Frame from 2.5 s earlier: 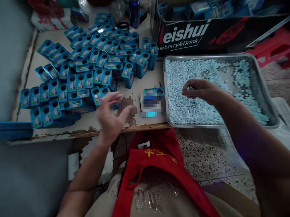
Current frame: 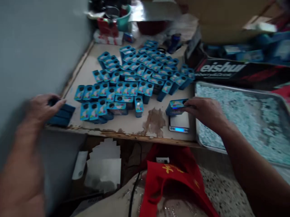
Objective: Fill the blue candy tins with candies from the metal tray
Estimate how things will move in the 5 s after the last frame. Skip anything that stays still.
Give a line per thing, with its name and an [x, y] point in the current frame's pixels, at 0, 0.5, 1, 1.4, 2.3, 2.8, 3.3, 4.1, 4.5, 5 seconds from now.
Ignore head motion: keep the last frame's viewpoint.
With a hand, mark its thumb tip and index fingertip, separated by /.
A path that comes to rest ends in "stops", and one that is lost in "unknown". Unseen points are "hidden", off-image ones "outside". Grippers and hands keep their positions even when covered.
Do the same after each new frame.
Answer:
blue candy tin: [60, 105] [75, 100] stops
blue candy tin: [177, 107] [194, 111] [194, 111] [194, 111] [197, 109] [222, 110] [219, 107] [201, 113] [198, 113] [198, 113]
right hand: [183, 109]/[182, 109] [216, 121]/[216, 114] [224, 117]/[223, 118] [255, 118]/[252, 114] [231, 116]/[234, 116] [239, 116]/[240, 110] [262, 104]/[273, 99] [230, 112]/[235, 109] [220, 111]/[225, 109] [212, 106]/[226, 106]

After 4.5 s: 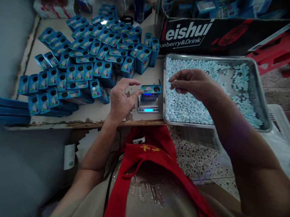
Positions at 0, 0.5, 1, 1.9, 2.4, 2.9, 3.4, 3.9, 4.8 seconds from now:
blue candy tin: [151, 92] [151, 92] [151, 91] hidden hidden [7, 95] stops
blue candy tin: [128, 67] [128, 67] [128, 67] [146, 86] [152, 96] [150, 94] stops
left hand: [143, 89]/[139, 86] [147, 96]/[138, 80] [155, 98]/[154, 88] unknown
right hand: [166, 86]/[170, 83] [157, 82]/[169, 80] [153, 85]/[154, 88] [153, 88]/[155, 87] [153, 95]/[156, 93] [175, 103]/[172, 98] [178, 96]/[179, 97] [168, 93]/[169, 92] [174, 80]/[175, 79]

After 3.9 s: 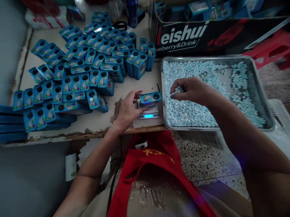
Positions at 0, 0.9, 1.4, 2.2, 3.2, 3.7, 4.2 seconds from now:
blue candy tin: [150, 99] [151, 99] [151, 99] [156, 99] hidden hidden [3, 102]
blue candy tin: [96, 100] [96, 100] [96, 100] [96, 100] [99, 110] [121, 103] [148, 101]
left hand: [150, 107]/[142, 92] [135, 106]/[130, 94] [139, 103]/[132, 89] [153, 106]/[154, 94] unknown
right hand: [167, 98]/[169, 96] [174, 85]/[174, 84] [169, 95]/[169, 96] [157, 85]/[158, 82] [104, 104]/[101, 106] [126, 102]/[127, 101] [151, 103]/[153, 99]

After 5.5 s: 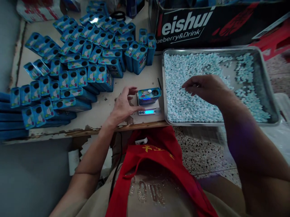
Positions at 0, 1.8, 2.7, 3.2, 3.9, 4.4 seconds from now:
blue candy tin: [149, 96] outside outside outside stops
blue candy tin: [69, 104] [69, 104] [103, 111] [127, 115] [150, 96] [150, 97]
left hand: [145, 109]/[136, 89] outside [0, 87]/outside [132, 125]/[137, 110] [145, 100]/[146, 82] [137, 94]/[134, 82]

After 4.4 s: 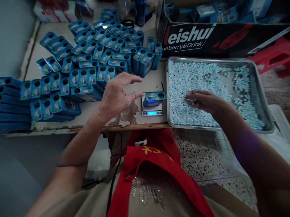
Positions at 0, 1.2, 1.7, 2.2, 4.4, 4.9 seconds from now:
blue candy tin: [155, 98] [66, 60] outside outside hidden hidden
blue candy tin: [85, 92] [85, 92] [85, 92] hidden [155, 97] [155, 97]
left hand: [143, 94]/[142, 83] [86, 75]/[72, 52] [12, 69]/[9, 69] [27, 75]/[11, 67] unknown

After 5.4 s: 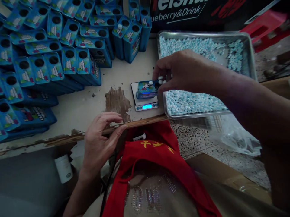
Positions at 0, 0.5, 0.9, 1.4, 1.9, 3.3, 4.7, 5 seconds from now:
blue candy tin: [131, 41] [131, 41] [131, 41] [131, 41] [131, 41] [131, 41] [134, 46] [151, 53]
left hand: [124, 125]/[122, 123] [120, 117]/[115, 115] [142, 86]/[136, 85] [155, 84]/[156, 84] [123, 93]/[121, 91] [129, 99]/[131, 90] [139, 97]/[144, 74] [149, 95]/[156, 80]
right hand: [157, 92]/[157, 79] [188, 77]/[193, 72] [177, 89]/[180, 86] [170, 81]/[163, 83] [158, 84]/[150, 86] unknown

